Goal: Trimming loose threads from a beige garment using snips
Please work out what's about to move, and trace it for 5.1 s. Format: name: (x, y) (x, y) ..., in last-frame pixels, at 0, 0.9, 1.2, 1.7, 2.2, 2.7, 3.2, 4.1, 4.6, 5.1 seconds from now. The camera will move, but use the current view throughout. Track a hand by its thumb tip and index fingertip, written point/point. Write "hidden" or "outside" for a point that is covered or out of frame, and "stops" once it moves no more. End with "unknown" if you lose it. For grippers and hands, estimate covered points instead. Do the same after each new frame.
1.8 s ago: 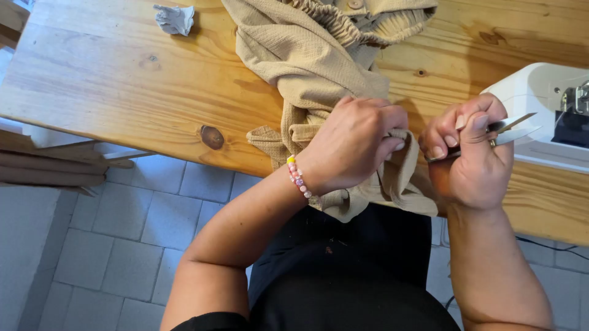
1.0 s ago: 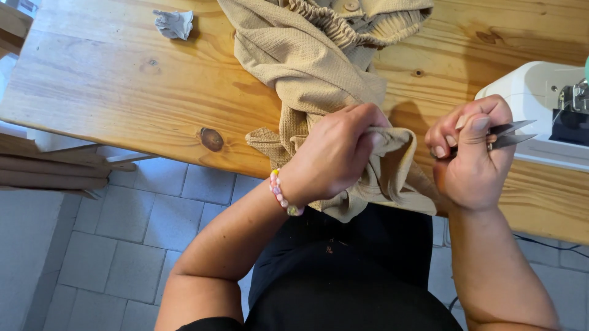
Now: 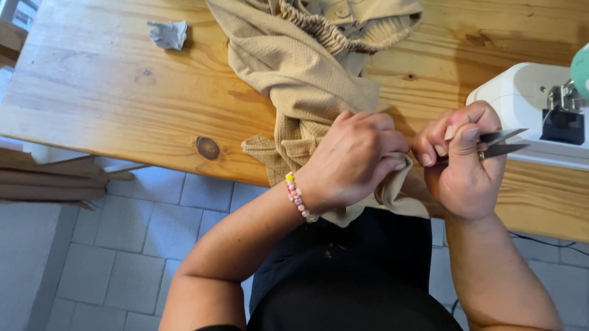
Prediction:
beige garment: (320, 89) (319, 87) (320, 87) (317, 90) (316, 90) (312, 72) (317, 79) (320, 76) (319, 87) (318, 81)
metal thread snips: (485, 146) (477, 143) (476, 144) (418, 163) (447, 148) (446, 151) (451, 153) (456, 153) (452, 158) (469, 142)
left hand: (405, 162)/(401, 159) (376, 155)/(370, 155) (382, 153)/(377, 154) (369, 149)/(373, 127) (326, 134)/(322, 142) (354, 125)/(338, 124) (382, 134)/(347, 99) (320, 118)/(320, 122) (403, 139)/(398, 134) (342, 134)/(337, 125)
right hand: (469, 128)/(456, 136) (462, 124)/(449, 132) (460, 128)/(445, 132) (409, 169)/(385, 162) (403, 132)/(407, 132) (405, 135)/(405, 132) (409, 135)/(412, 132) (415, 136)/(415, 135) (410, 141)/(412, 139) (439, 129)/(437, 145)

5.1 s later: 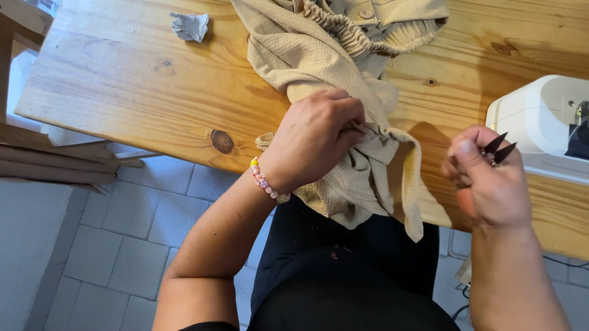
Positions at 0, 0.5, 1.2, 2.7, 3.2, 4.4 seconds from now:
metal thread snips: (491, 154) (487, 142) (469, 132) (477, 167) (433, 185) (452, 190)
left hand: (360, 137)/(356, 128) (357, 134)/(345, 135) (330, 134)/(328, 122) (406, 145)/(396, 156) (403, 142)/(383, 160) (382, 121)/(360, 136)
right hand: (459, 139)/(456, 155) (473, 128)/(462, 146) (435, 123)/(439, 118) (431, 135)/(444, 136) (408, 156)/(413, 169) (429, 167)/(425, 178)

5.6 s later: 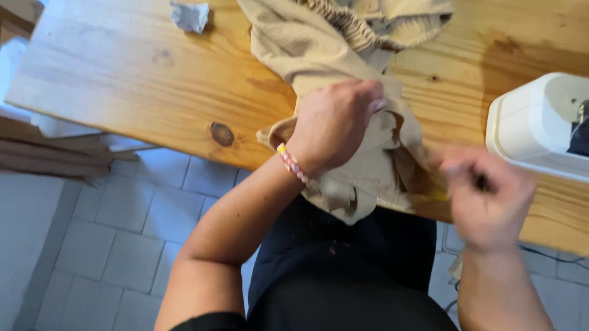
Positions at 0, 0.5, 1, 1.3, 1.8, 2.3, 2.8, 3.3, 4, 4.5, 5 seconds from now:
metal thread snips: (481, 182) (490, 132) (475, 136) (440, 153) (438, 142) (437, 149) (445, 149) (452, 146) (465, 147) (504, 132) (403, 192)
left hand: (376, 102)/(366, 110) (349, 135)/(368, 110) (364, 134)/(360, 127) (371, 135)/(363, 137) (382, 105)/(366, 110) (389, 142)/(387, 150) (400, 147)/(384, 147) (389, 141)/(389, 145) (361, 132)/(369, 125) (298, 136)/(329, 119) (375, 151)/(372, 175)
right hand: (448, 155)/(443, 168) (465, 123)/(445, 112) (444, 118)/(441, 125) (401, 141)/(407, 118) (408, 136)/(408, 138) (407, 137)/(408, 142) (414, 136)/(415, 137) (410, 147)/(408, 131) (422, 140)/(424, 121) (470, 113)/(476, 109) (391, 159)/(397, 152)

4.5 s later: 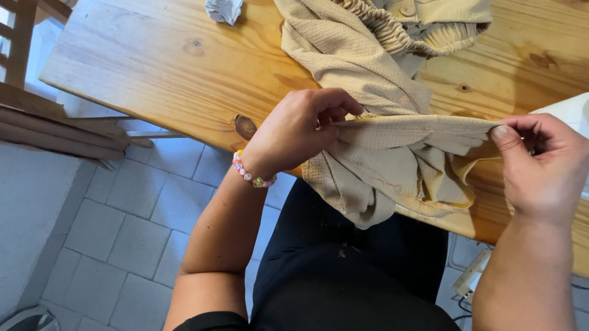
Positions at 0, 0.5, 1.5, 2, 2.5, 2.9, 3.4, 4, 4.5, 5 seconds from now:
beige garment: (370, 85) (376, 86) (375, 87) (372, 88) (374, 89) (377, 88) (377, 88) (377, 88) (378, 88) (382, 89)
metal thread snips: (533, 147) (427, 199) (443, 189) (458, 174) (477, 187) (455, 198) (490, 188) (468, 178) (475, 174) (514, 176)
left hand: (325, 134)/(357, 120) (406, 156)/(398, 179) (403, 145)/(363, 158) (414, 170)/(414, 156) (414, 168)/(415, 165) (421, 170)/(387, 190) (421, 169)/(399, 186) (420, 170)/(378, 185) (428, 176)/(400, 187) (433, 163)/(437, 159)
right hand: (498, 125)/(505, 122) (418, 165)/(424, 159) (425, 155)/(425, 155) (421, 153)/(427, 144) (441, 157)/(444, 157) (437, 161)/(431, 161) (459, 159)/(460, 160) (430, 164)/(442, 170) (462, 150)/(473, 158) (484, 165)/(483, 166)

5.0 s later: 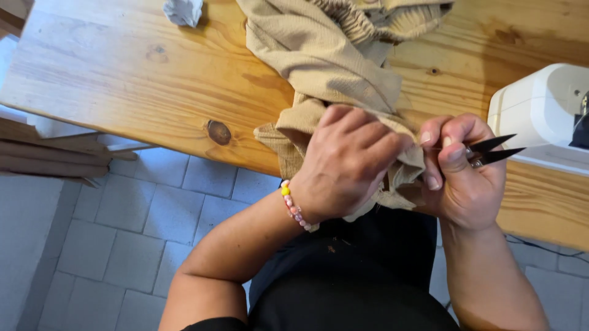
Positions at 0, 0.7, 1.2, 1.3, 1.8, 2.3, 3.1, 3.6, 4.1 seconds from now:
metal thread snips: (479, 154) (470, 147) (477, 139) (476, 141) (498, 148) (472, 134) (431, 184) (429, 187) (449, 176)
left hand: (399, 149)/(403, 145) (370, 142)/(370, 141) (388, 157)/(395, 149) (388, 151)/(389, 146) (360, 131)/(365, 129) (348, 136)/(320, 148) (397, 135)/(378, 157) (397, 136)/(388, 154) (401, 138)/(386, 156)
right hand: (449, 147)/(450, 148) (438, 133)/(444, 140) (452, 129)/(452, 139) (446, 130)/(449, 139) (481, 131)/(469, 132) (431, 128)/(434, 125) (394, 152)/(403, 146) (406, 149)/(408, 153) (407, 144)/(409, 141)

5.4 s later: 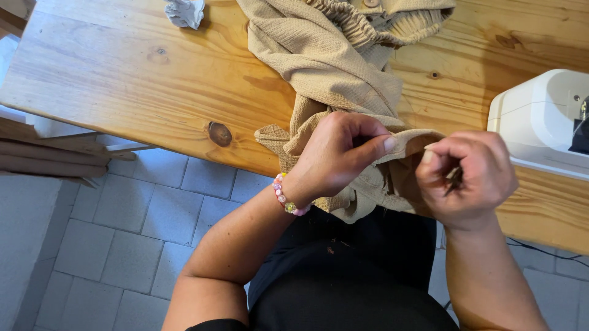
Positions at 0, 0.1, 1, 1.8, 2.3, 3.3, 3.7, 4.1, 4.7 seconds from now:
beige garment: (341, 82) (341, 82) (342, 81) (343, 81) (344, 81) (342, 80) (342, 76) (339, 96) (351, 109)
metal thread snips: (453, 179) (458, 184) (430, 197) (447, 185) (459, 183) (427, 186) (417, 171) (416, 190) (442, 204)
left hand: (398, 142)/(385, 157) (397, 142)/(387, 156) (393, 140)/(396, 152) (392, 146)/(392, 152) (390, 141)/(388, 151) (382, 114)/(382, 120) (389, 110)/(392, 114) (399, 157)/(390, 168) (419, 149)/(410, 159)
right hand: (432, 148)/(436, 149) (420, 152)/(423, 144) (405, 153)/(409, 153) (409, 150)/(413, 146) (421, 148)/(428, 149) (397, 173)/(400, 183) (379, 160)/(388, 148) (397, 163)/(410, 189) (415, 171)/(431, 198)

